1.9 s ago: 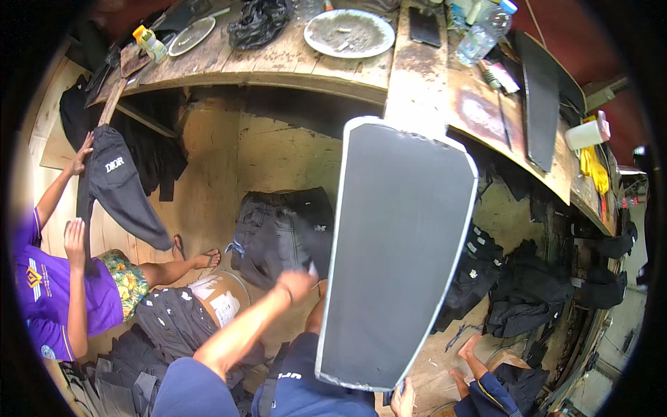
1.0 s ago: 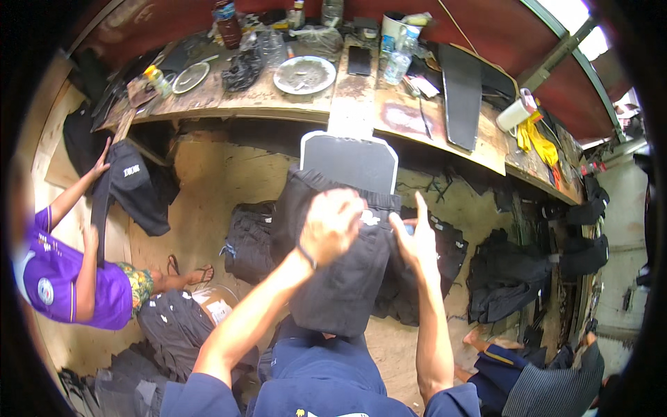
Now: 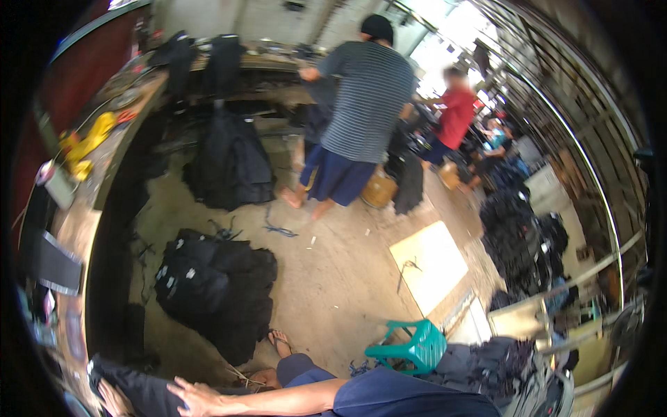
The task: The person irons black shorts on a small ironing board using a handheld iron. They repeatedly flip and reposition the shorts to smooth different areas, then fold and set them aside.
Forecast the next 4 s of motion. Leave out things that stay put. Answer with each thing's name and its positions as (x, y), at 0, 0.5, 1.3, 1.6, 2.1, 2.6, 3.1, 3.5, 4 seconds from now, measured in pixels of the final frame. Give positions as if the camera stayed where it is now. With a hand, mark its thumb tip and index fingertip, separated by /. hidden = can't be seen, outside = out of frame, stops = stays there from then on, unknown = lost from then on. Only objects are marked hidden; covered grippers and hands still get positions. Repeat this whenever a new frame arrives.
black shorts with white logo: (141, 391) (135, 394) (135, 394) outside outside outside outside outside outside
left hand: (119, 387)/(104, 387) outside (123, 384)/(98, 390) (117, 376)/(105, 377) (110, 372)/(108, 379) (110, 370)/(111, 383) (107, 369)/(111, 384) stops
right hand: (182, 408)/(170, 382) (179, 415)/(162, 382) (167, 395)/(181, 381) outside outside outside outside outside outside

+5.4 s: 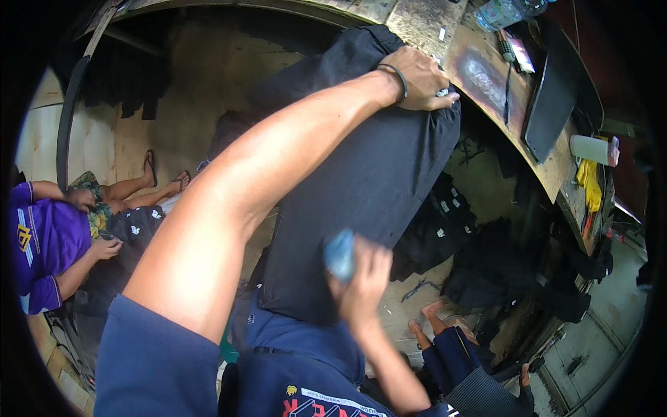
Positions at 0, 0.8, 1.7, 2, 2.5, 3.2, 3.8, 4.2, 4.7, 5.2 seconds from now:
black shorts with white logo: (360, 177) (362, 164) (310, 261) (322, 254) (354, 188) (352, 187) (364, 166) (362, 168) (368, 174) (372, 171)
small blue handheld iron block: (340, 255) (331, 189) (326, 362) (344, 343) (418, 134) (361, 135) (320, 202) (335, 199) (306, 267) (300, 266)
left hand: (456, 100)/(426, 87) (468, 110)/(439, 89) (306, 241)/(286, 229) (265, 207)/(251, 181) (372, 58)/(336, 30) (421, 121)/(417, 52) (425, 117)/(417, 55) (426, 114)/(418, 58) (431, 124)/(396, 96) (420, 122)/(380, 103)
right hand: (334, 267)/(357, 232) (330, 216)/(342, 180) (315, 357)/(338, 351) (336, 341)/(371, 320) (410, 126)/(451, 108) (347, 168)/(363, 129) (323, 219)/(331, 177) (316, 262)/(316, 227) (302, 280)/(308, 254) (303, 279)/(302, 250)

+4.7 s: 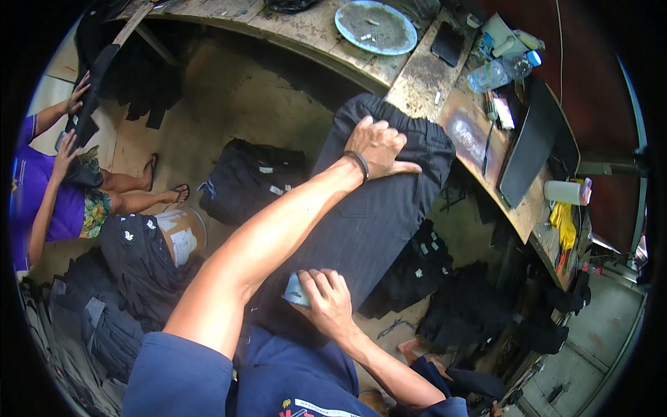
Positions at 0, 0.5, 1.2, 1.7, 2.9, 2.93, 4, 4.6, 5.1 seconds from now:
black shorts with white logo: (360, 214) (363, 211) (361, 205) (365, 210) (369, 201) (369, 200) (295, 279) (348, 209) (345, 190)
small blue handheld iron block: (298, 290) (293, 289) (332, 239) (332, 302) (359, 224) (347, 240) (300, 342) (411, 242) (345, 203)
left hand: (417, 174)/(390, 148) (408, 172)/(377, 154) (407, 165)/(398, 92) (410, 158)/(392, 87) (423, 136)/(402, 75) (423, 135)/(402, 75) (219, 219)/(213, 203) (405, 202)/(426, 157) (409, 213)/(401, 180)
right hand: (292, 302)/(301, 279) (294, 301)/(297, 274) (327, 264)/(336, 230) (334, 308)/(334, 271) (339, 250)/(362, 230) (336, 250)/(359, 231) (285, 344)/(333, 317) (385, 234)/(409, 234) (320, 215)/(352, 201)

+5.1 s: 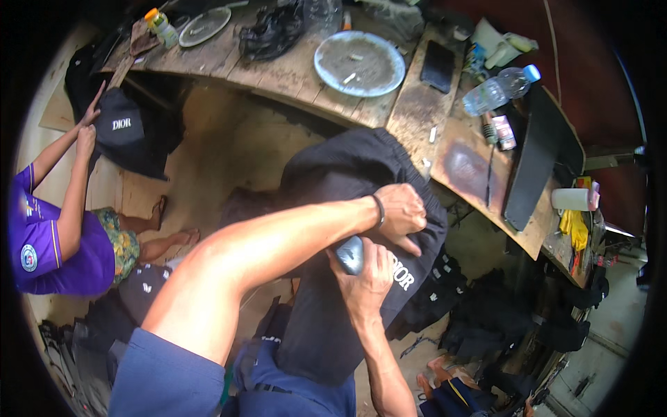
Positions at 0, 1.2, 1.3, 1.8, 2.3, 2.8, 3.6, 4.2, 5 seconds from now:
black shorts with white logo: (349, 240) (360, 269) (355, 269) (351, 252) (362, 257) (362, 257) (355, 264) (331, 308) (335, 333)
small blue handheld iron block: (349, 255) (311, 338) (300, 360) (347, 273) (332, 323) (360, 306) (351, 379) (318, 404) (328, 348)
left hand: (413, 256)/(403, 222) (425, 240)/(412, 209) (426, 255)/(421, 227) (414, 245)/(391, 207) (413, 245)/(387, 211) (413, 234)/(437, 176) (419, 232)/(440, 181) (336, 313)/(314, 303) (306, 301)/(290, 278)
right hand: (327, 269)/(355, 253) (302, 343)/(322, 330) (293, 355)/(312, 341) (330, 303)/(349, 285) (329, 331)/(341, 306) (341, 328)/(360, 307) (342, 367)/(355, 361) (309, 403)/(330, 393) (313, 354)/(348, 316)

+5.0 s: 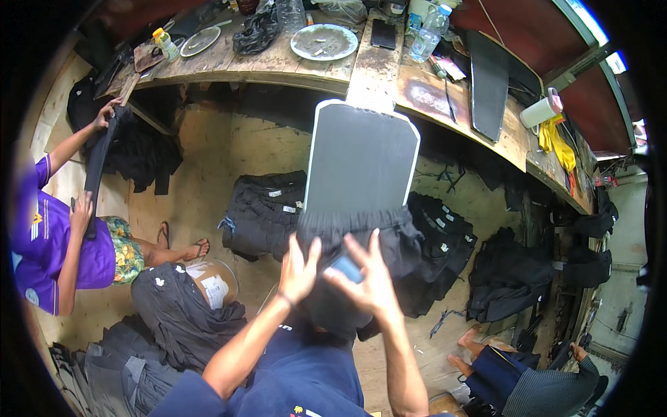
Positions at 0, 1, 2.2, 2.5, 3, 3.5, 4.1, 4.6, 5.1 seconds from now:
black shorts with white logo: (349, 261) (356, 211) (358, 201) (359, 210) (357, 203) (358, 197) (360, 205) stops
small blue handheld iron block: (344, 271) (398, 158) (330, 204) (319, 284) (321, 302) (338, 287) (359, 235) (329, 278) (339, 239)
left hand: (314, 234)/(297, 223) (361, 159)/(343, 147) (384, 140)/(368, 87) (387, 142)/(366, 85) (387, 141)/(364, 87) (383, 138)/(361, 87) (382, 136)/(359, 87) (388, 137)/(364, 87) (388, 136)/(363, 87)
right hand: (329, 278)/(358, 235) (402, 140)/(409, 141) (326, 221)/(331, 189) (324, 297)/(322, 263) (326, 308)/(321, 273) (343, 287)/(340, 251) (348, 266)/(362, 241) (331, 281)/(329, 245) (334, 254)/(343, 218)

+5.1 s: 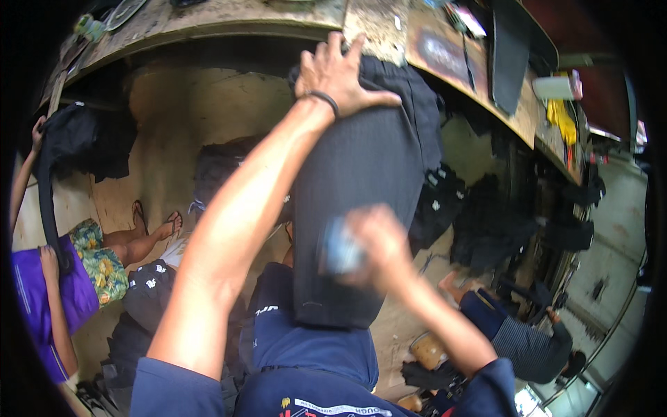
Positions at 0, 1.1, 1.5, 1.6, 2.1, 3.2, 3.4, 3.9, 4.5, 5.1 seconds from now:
black shorts with white logo: (354, 182) (340, 322) (422, 317) (442, 258) (434, 220) stops
black shorts with white logo: (222, 172) (222, 172) (222, 172) (222, 172) (222, 172) (340, 315) (336, 256) (328, 223) (336, 208) (334, 231)
small blue handheld iron block: (341, 247) (380, 346) (430, 361) (456, 297) (369, 317) (391, 341) (390, 332) (389, 298) hidden hidden
left hand: (396, 105)/(360, 35) (346, 371)/(353, 348) (426, 342)/(456, 326) (463, 269)/(480, 230) (259, 222)/(249, 216) (324, 321)/(295, 318) (359, 249)/(330, 240) (373, 255)/(379, 217) (284, 222)/(303, 222) (309, 250)/(311, 242)
right hand: (336, 261)/(345, 223) (393, 346)/(398, 316) (445, 362)/(455, 323) (466, 298)/(485, 273) (365, 307)/(369, 311) (375, 322)/(381, 316) (400, 261)/(410, 257) (369, 278)/(380, 283) (385, 238)/(407, 236) (387, 265)/(394, 258)

